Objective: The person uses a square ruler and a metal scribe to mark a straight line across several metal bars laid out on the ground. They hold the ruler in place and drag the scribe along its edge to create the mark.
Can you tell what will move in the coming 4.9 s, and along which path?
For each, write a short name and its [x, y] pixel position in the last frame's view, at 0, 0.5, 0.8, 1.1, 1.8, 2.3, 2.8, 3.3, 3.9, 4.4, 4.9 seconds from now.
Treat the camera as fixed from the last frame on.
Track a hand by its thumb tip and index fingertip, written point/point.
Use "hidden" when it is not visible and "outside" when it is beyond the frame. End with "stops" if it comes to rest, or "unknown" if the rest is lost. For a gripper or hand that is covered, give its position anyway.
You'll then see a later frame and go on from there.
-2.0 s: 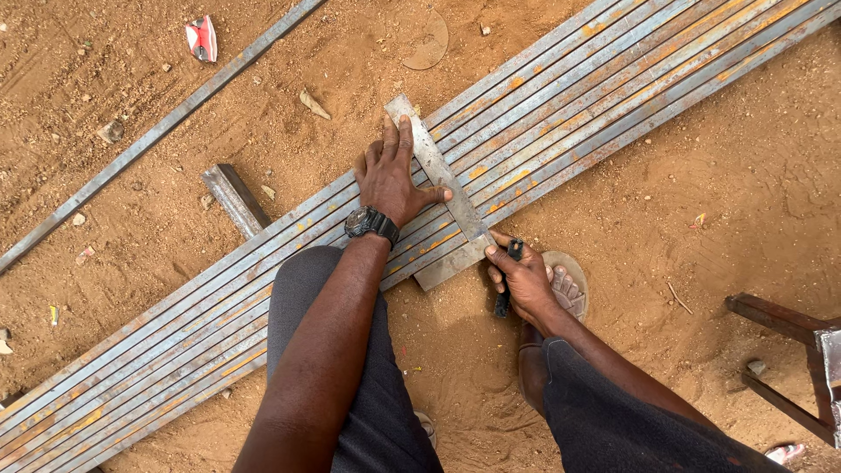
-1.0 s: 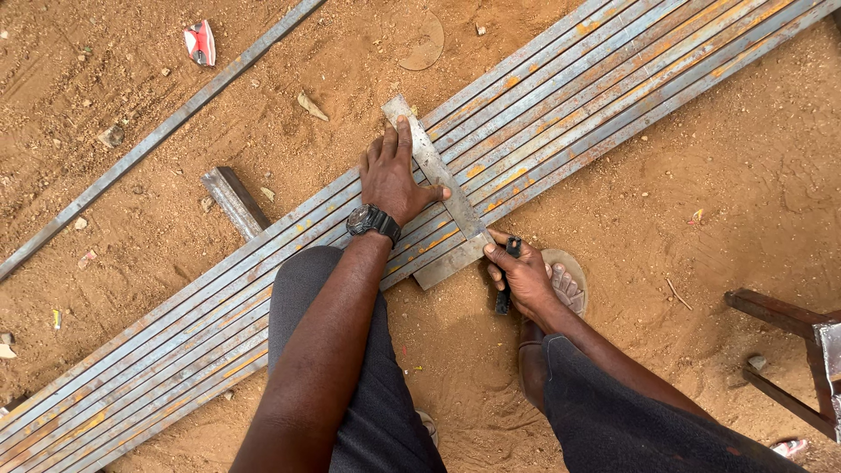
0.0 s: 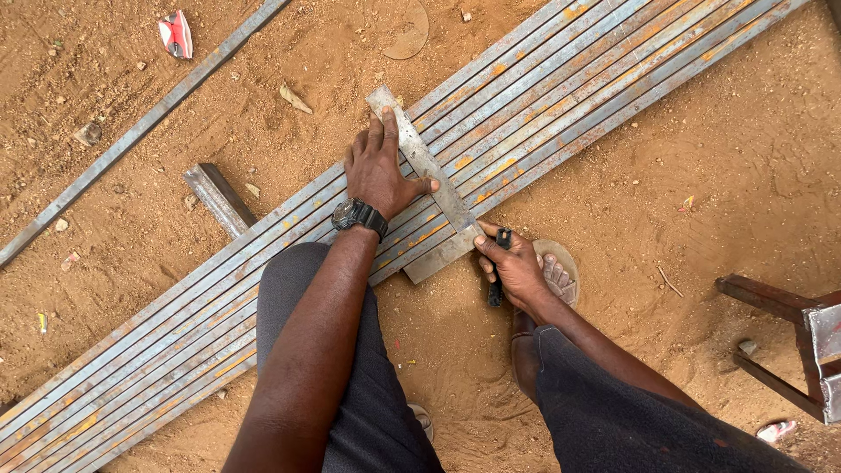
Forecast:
metal L-shaped square ruler: [438, 181] [437, 179] [436, 178] [435, 180] [434, 179] [433, 176] [432, 176] [432, 172] [432, 173] [435, 164] [439, 166]
black metal scribe: [498, 268] [498, 265] [514, 260] [460, 148] [457, 198] [480, 227] [424, 135] [485, 226] [421, 139] [480, 215] [431, 138]
right hand: [479, 240]/[476, 224] [478, 238]/[475, 222] [498, 236]/[506, 220] [461, 155]/[458, 138] [448, 169]/[438, 163] [485, 224]/[475, 210] [427, 136]/[421, 115] [476, 215]/[468, 200] [417, 128]/[412, 108] [489, 219]/[480, 205] [429, 125]/[423, 110]

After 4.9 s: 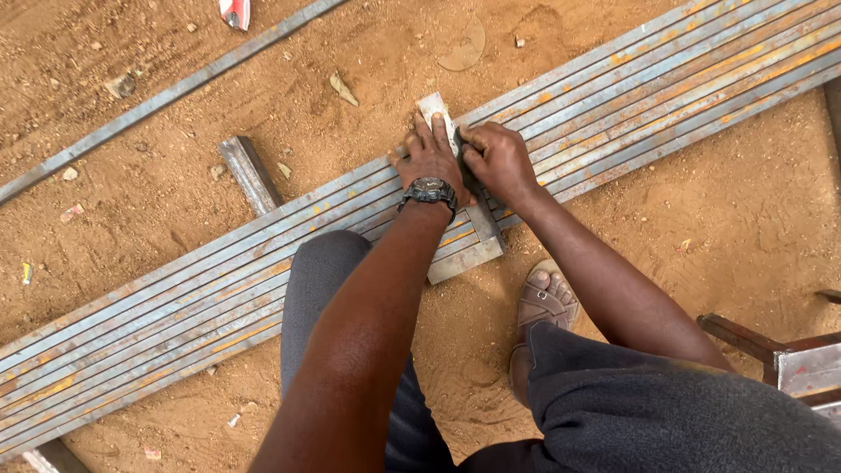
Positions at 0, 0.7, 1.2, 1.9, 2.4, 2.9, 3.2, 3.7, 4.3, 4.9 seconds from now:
metal L-shaped square ruler: [470, 188] [473, 183] [478, 189] [671, 153] [539, 373] [497, 321] [408, 296] [371, 275] [378, 226] [374, 228]
black metal scribe: [467, 160] [531, 253] [533, 265] [673, 310] [583, 445] [534, 406] [466, 356] [443, 336] [503, 407] [428, 285]
left hand: [473, 205]/[433, 113] [478, 205]/[433, 112] [480, 200]/[433, 105] [387, 40]/[386, 69] outside/[398, 22] [353, 231]/[279, 191] [381, 344]/[338, 318] [374, 356]/[364, 328] [391, 274]/[381, 269] [363, 228]/[320, 148]
right hand: [466, 149]/[463, 134] [509, 232]/[500, 223] [504, 246]/[515, 237] [628, 269]/[624, 263] [546, 415]/[550, 416] [502, 389]/[505, 383] [434, 337]/[437, 339] [407, 324]/[414, 321] [472, 438]/[487, 392] [406, 296]/[415, 285]

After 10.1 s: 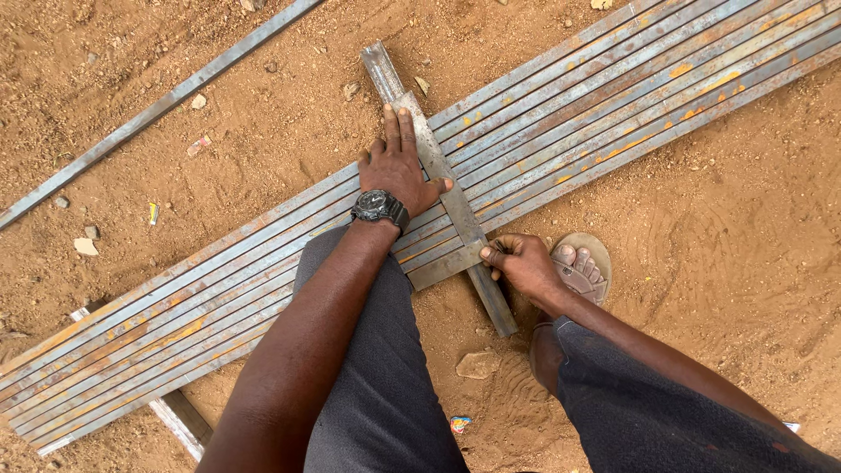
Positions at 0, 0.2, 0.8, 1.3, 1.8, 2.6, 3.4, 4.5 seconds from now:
black metal scribe: [499, 248] [498, 247] [509, 184] [441, 139] [462, 194] [444, 140] [523, 250] [520, 259]
right hand: [484, 255]/[484, 260] [484, 255]/[484, 259] [518, 192]/[505, 173] [437, 138]/[440, 123] [454, 157]/[440, 142] [442, 137]/[442, 122] [494, 217]/[491, 207] [495, 233]/[492, 221]

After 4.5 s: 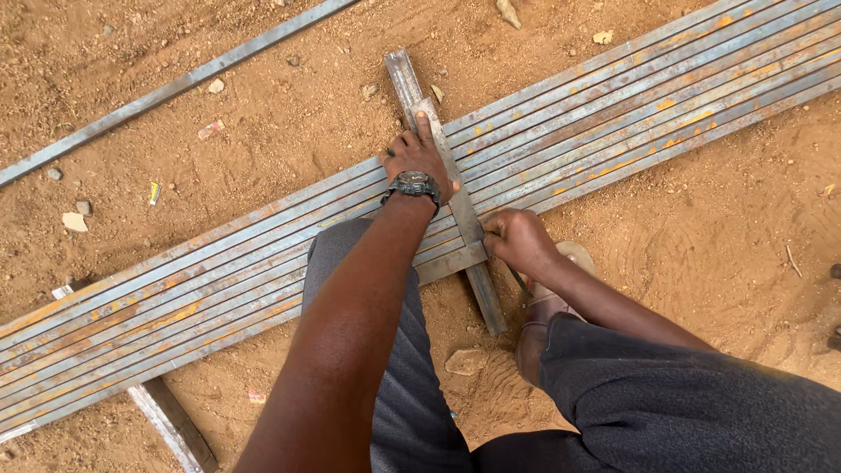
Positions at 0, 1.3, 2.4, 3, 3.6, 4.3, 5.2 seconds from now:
metal L-shaped square ruler: [459, 197] [458, 197] [460, 195] [455, 191] [605, 170] [585, 185] [355, 280]
black metal scribe: [509, 265] [514, 261] [508, 255] [511, 266] [658, 254] [600, 360] [440, 353]
left hand: [457, 188]/[414, 115] [458, 186]/[415, 111] [459, 185]/[415, 108] [453, 178]/[401, 101] [504, 45]/[474, 71] [590, 192]/[543, 175] [402, 336]/[351, 302]
right hand: [486, 240]/[484, 229] [492, 227]/[490, 217] [496, 225]/[496, 216] [473, 249]/[482, 248] [613, 205]/[627, 204] [611, 321]/[619, 308] [407, 344]/[412, 344]

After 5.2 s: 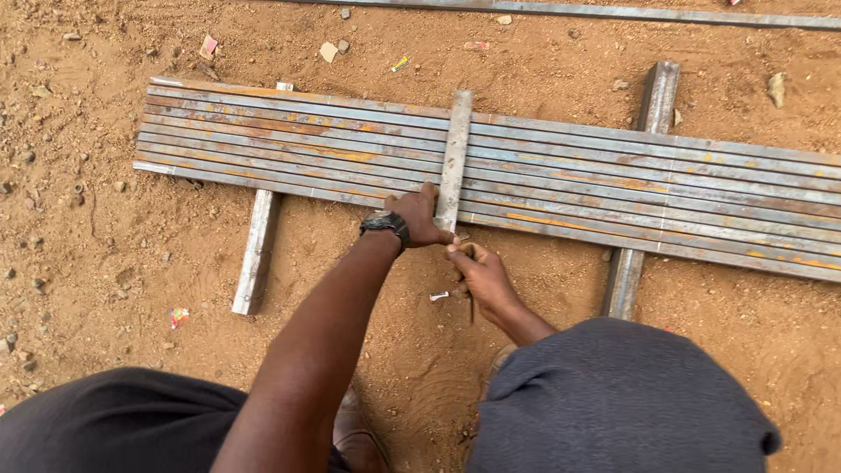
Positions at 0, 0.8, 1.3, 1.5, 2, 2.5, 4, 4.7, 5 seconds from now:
metal L-shaped square ruler: [451, 177] [449, 178] [457, 154] [454, 159] [460, 157] stops
black metal scribe: [470, 282] [495, 334] [464, 221] stops
left hand: [452, 246]/[431, 199] [434, 223]/[438, 214] [438, 212]/[444, 200] [431, 217]/[445, 198] [456, 158]/[470, 100] [456, 161]/[470, 104] [454, 164]/[467, 106] stops
right hand: [453, 252]/[453, 261] [470, 332]/[470, 330] [449, 210]/[453, 215] stops

